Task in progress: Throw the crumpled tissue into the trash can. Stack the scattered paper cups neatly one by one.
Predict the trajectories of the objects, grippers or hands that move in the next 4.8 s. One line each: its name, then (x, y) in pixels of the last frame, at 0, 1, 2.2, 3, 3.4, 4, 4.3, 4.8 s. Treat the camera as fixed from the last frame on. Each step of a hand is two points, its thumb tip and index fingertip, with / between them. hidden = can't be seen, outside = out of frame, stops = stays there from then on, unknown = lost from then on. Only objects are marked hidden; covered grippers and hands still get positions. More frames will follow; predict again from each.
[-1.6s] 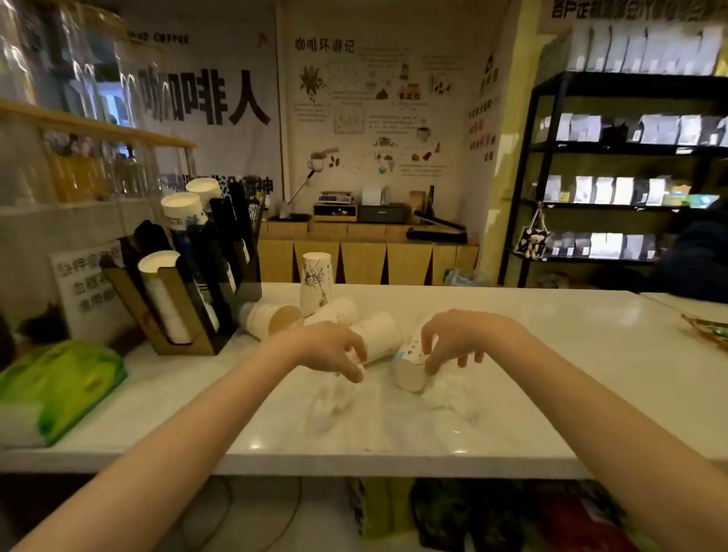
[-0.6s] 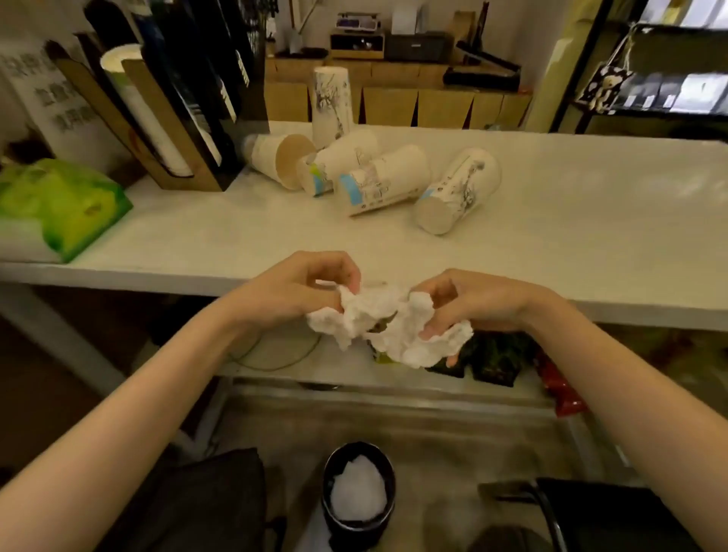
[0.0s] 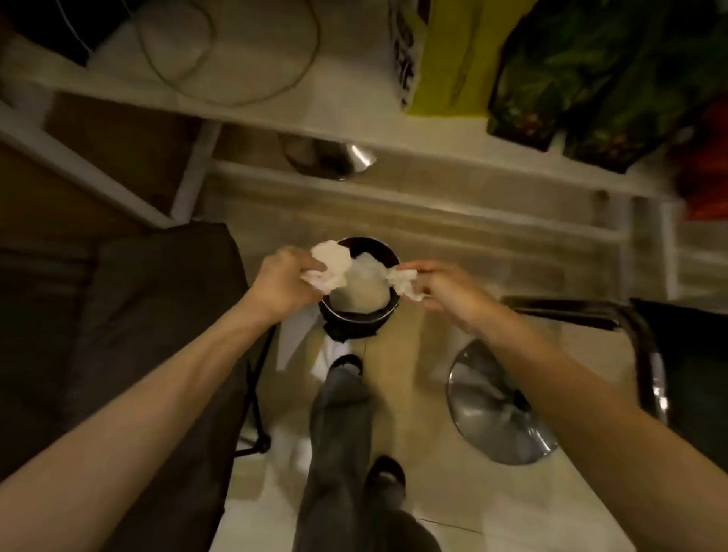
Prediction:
crumpled white tissue: (328, 265) (352, 277) hidden hidden hidden hidden hidden hidden
crumpled white tissue: (403, 282) (372, 284) hidden hidden hidden hidden hidden hidden
left hand: (324, 291)/(324, 267) (360, 307)/(352, 278) unknown
right hand: (416, 293)/(396, 273) (381, 293)/(389, 271) unknown

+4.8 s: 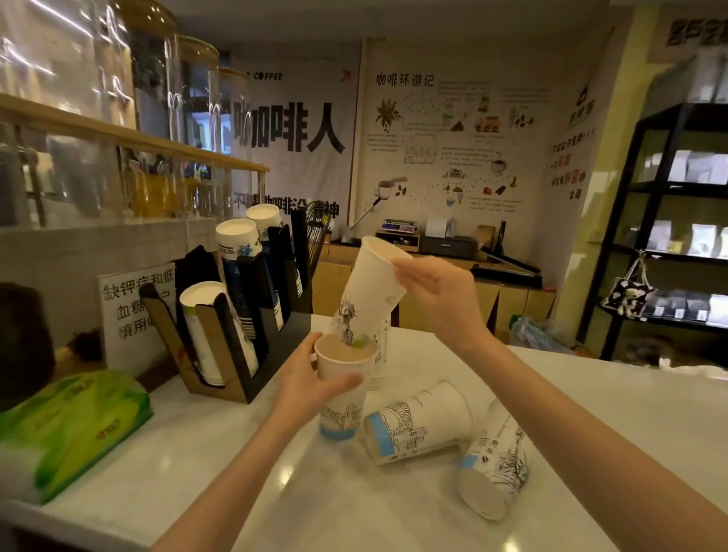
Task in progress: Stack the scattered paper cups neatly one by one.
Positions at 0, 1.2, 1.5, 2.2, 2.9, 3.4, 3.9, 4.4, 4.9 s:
white paper cup with blue base band: (342, 389) (350, 388) (350, 388) (350, 388) (344, 397) (337, 387) (338, 385) (321, 273) (370, 237)
white paper cup with green and blue patch: (369, 291) (344, 341) (344, 341) hidden hidden hidden hidden hidden hidden
white paper cup with blue base band: (417, 422) (417, 422) (424, 428) (384, 286) (345, 343) hidden hidden hidden hidden
white paper cup with black drawing and blue patch: (496, 461) (496, 461) (501, 461) (468, 361) (381, 293) (339, 330) (342, 330) hidden hidden
left hand: (361, 375)/(326, 332) (467, 400)/(455, 337) (461, 432)/(456, 372) (406, 269)/(353, 223) (364, 357)/(330, 323) (356, 365)/(305, 304) (359, 417)/(313, 349) (305, 294)/(276, 261) (367, 227)/(341, 190)
right hand: (401, 269)/(393, 251) (479, 384)/(503, 368) (496, 401)/(536, 405) (460, 319)/(499, 309) (380, 281)/(418, 243) (330, 345)/(355, 303) (328, 364)/(357, 312) (361, 270)/(368, 253) (369, 281)/(376, 250)

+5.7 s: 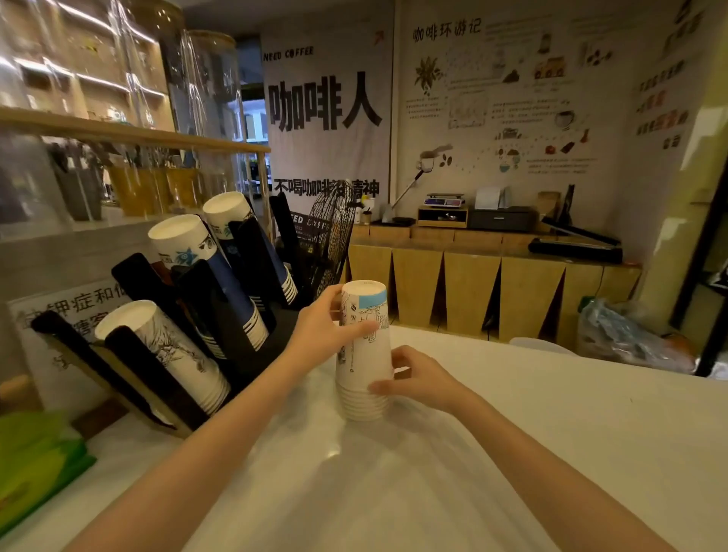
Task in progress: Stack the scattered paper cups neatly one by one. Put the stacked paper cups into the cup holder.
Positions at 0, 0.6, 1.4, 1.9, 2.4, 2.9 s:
white paper cup with blue base band: (364, 336) (366, 324) (88, 153) (14, 238) (85, 315) (91, 321)
short stack of white paper cups with black drawing: (364, 405) (353, 401) (79, 269) (100, 334) hidden hidden
left hand: (377, 324)/(352, 286) (372, 362)/(349, 334) (121, 236)/(77, 171) (106, 303)/(82, 251) (105, 290)/(40, 231) (135, 275)/(107, 254)
right hand: (366, 387)/(380, 357) (359, 375)/(374, 340) (128, 259)/(179, 206) (85, 315)/(107, 250) (179, 330)/(188, 327) (188, 321)/(189, 307)

